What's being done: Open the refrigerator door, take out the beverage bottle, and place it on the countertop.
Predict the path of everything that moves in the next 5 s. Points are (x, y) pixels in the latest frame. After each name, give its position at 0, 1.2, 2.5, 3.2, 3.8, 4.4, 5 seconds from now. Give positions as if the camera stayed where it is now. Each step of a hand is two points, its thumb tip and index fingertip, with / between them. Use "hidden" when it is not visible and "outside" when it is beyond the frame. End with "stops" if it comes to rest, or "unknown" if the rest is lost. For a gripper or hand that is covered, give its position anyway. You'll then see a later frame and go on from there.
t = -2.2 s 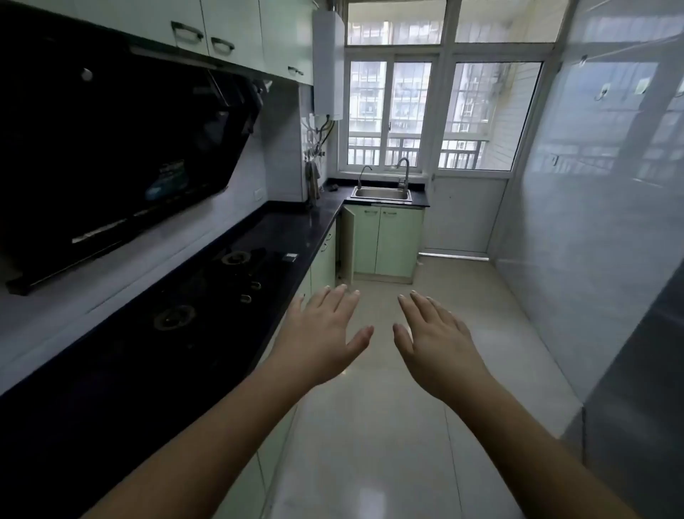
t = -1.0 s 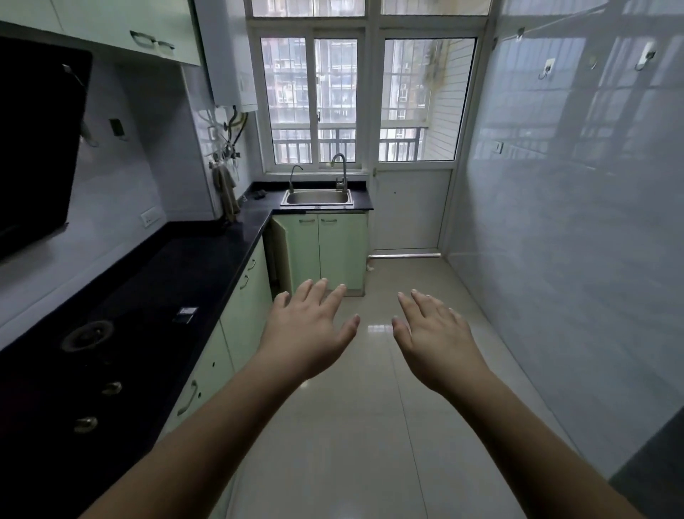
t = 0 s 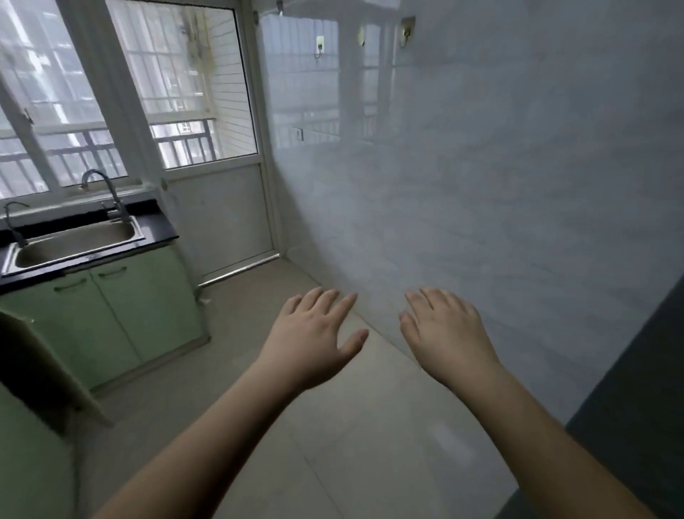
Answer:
dark gray refrigerator door: (639, 412) (639, 412) outside outside hidden hidden hidden
left hand: (366, 329)/(355, 286) (552, 288)/(589, 285) (531, 390)/(584, 371) (463, 480)/(536, 462) outside outside unknown
right hand: (403, 310)/(408, 295) (584, 285)/(610, 283) (596, 389)/(606, 355) (516, 445)/(542, 449) outside unknown

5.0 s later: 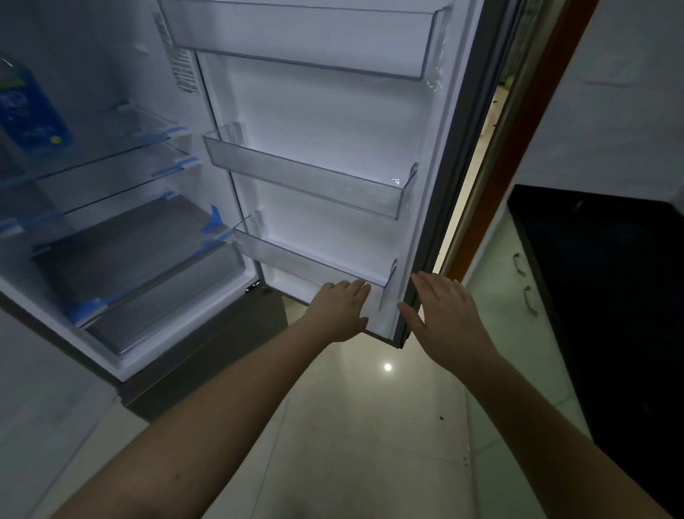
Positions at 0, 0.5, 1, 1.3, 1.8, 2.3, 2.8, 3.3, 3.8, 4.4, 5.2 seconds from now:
left hand: (369, 315)/(366, 279) (294, 303)/(281, 266) (152, 286)/(138, 256) (101, 265)/(90, 236) (91, 214)/(73, 193) (61, 144)/(26, 121) (25, 115)/outside (13, 75)/outside (32, 92)/(10, 91) (24, 75)/outside (35, 84)/(12, 73)
right hand: (399, 303)/(412, 273) (339, 288)/(347, 269) (212, 266)/(219, 245) (161, 239)/(166, 222) (132, 191)/(136, 177) (92, 129)/(97, 125) (38, 114)/(45, 107) (59, 117)/(56, 110) (66, 106)/(66, 99) (59, 107)/(46, 119) (73, 120)/(67, 128)

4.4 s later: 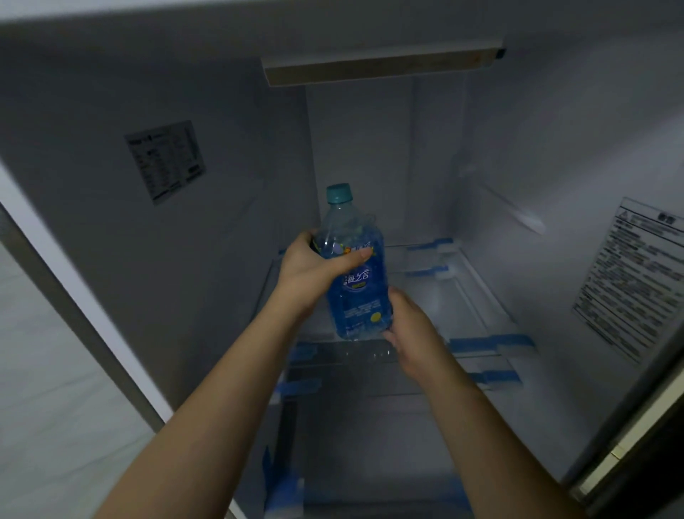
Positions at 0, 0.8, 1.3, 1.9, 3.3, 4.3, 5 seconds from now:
blue beverage bottle: (354, 271) (361, 302) (374, 395) hidden hidden hidden hidden
left hand: (369, 256)/(342, 242) (374, 305)/(357, 262) (368, 419)/(373, 337) unknown
right hand: (384, 286)/(363, 293) (390, 320)/(378, 319) (415, 433)/(391, 429) unknown

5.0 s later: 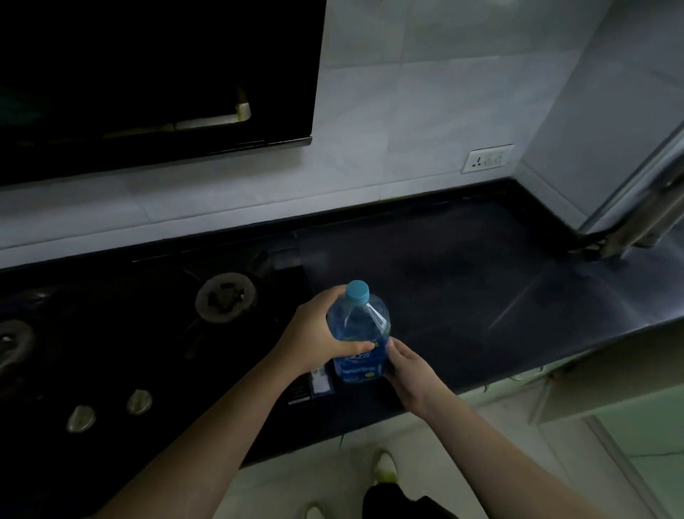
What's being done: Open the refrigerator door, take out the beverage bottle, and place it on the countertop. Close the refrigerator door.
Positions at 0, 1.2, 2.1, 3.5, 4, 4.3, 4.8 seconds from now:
blue beverage bottle: (358, 335) (334, 311) (337, 311) (337, 311) hidden hidden hidden
left hand: (372, 346)/(360, 290) (354, 302)/(339, 264) (336, 326)/(309, 303) outside outside outside unknown
right hand: (385, 340)/(368, 338) (355, 298)/(347, 301) (365, 316)/(361, 316) outside outside outside outside

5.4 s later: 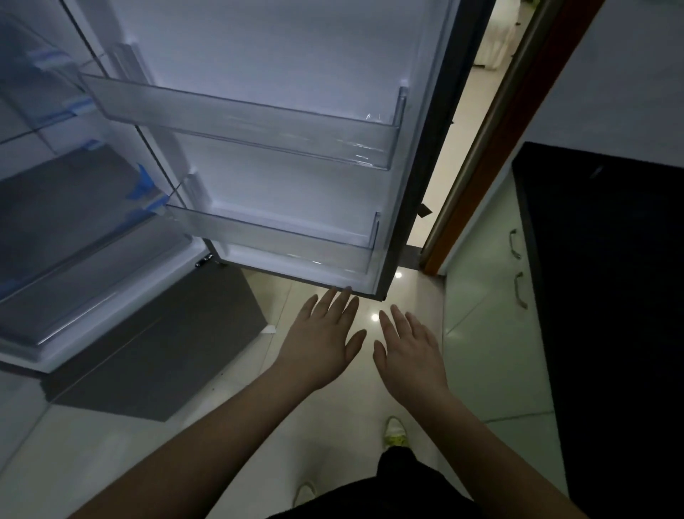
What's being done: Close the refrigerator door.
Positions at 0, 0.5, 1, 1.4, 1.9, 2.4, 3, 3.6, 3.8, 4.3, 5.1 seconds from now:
dark gray refrigerator door: (289, 134) (289, 134) (265, 147) (285, 162) (281, 172) (255, 182) (110, 218) outside outside outside outside
left hand: (366, 331)/(355, 295) (396, 280)/(379, 251) (388, 290)/(371, 263) (365, 326)/(347, 305) (328, 418)/(305, 393) (306, 490)/(276, 455) (283, 435)/(251, 393) (135, 457)/(48, 447) (86, 455)/outside outside outside
right hand: (375, 338)/(383, 306) (407, 294)/(405, 271) (399, 306)/(392, 282) (401, 326)/(394, 307) (375, 374)/(366, 347) (343, 417)/(336, 399) (299, 465)/(262, 428) (159, 381)/(96, 342) (109, 381)/(27, 347) (2, 376)/outside outside

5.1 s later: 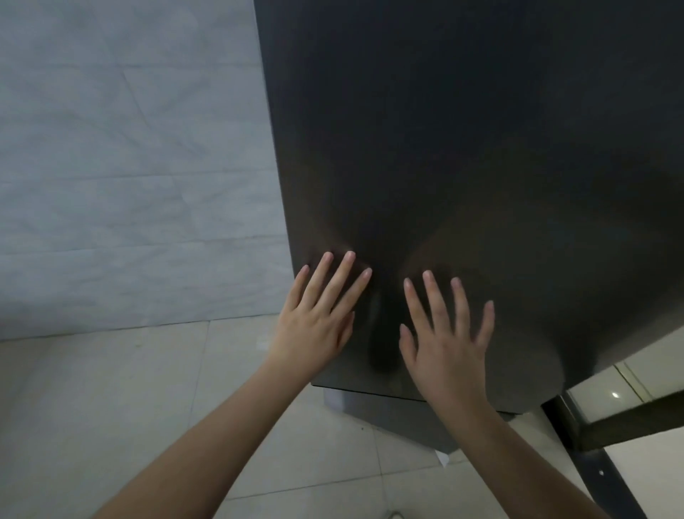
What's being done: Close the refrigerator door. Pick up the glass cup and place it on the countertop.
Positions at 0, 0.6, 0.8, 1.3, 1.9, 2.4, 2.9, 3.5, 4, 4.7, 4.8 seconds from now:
dark gray refrigerator door: (470, 193) (490, 179) (498, 196) (498, 196) (498, 196) (498, 196) (498, 196) (498, 196) hidden hidden hidden
left hand: (350, 312)/(360, 269) (373, 290)/(372, 248) (379, 291)/(376, 247) (364, 392)/(361, 334) outside outside unknown
right hand: (410, 327)/(417, 282) (414, 305)/(423, 259) (414, 308)/(421, 263) (392, 392)/(400, 352) outside outside unknown

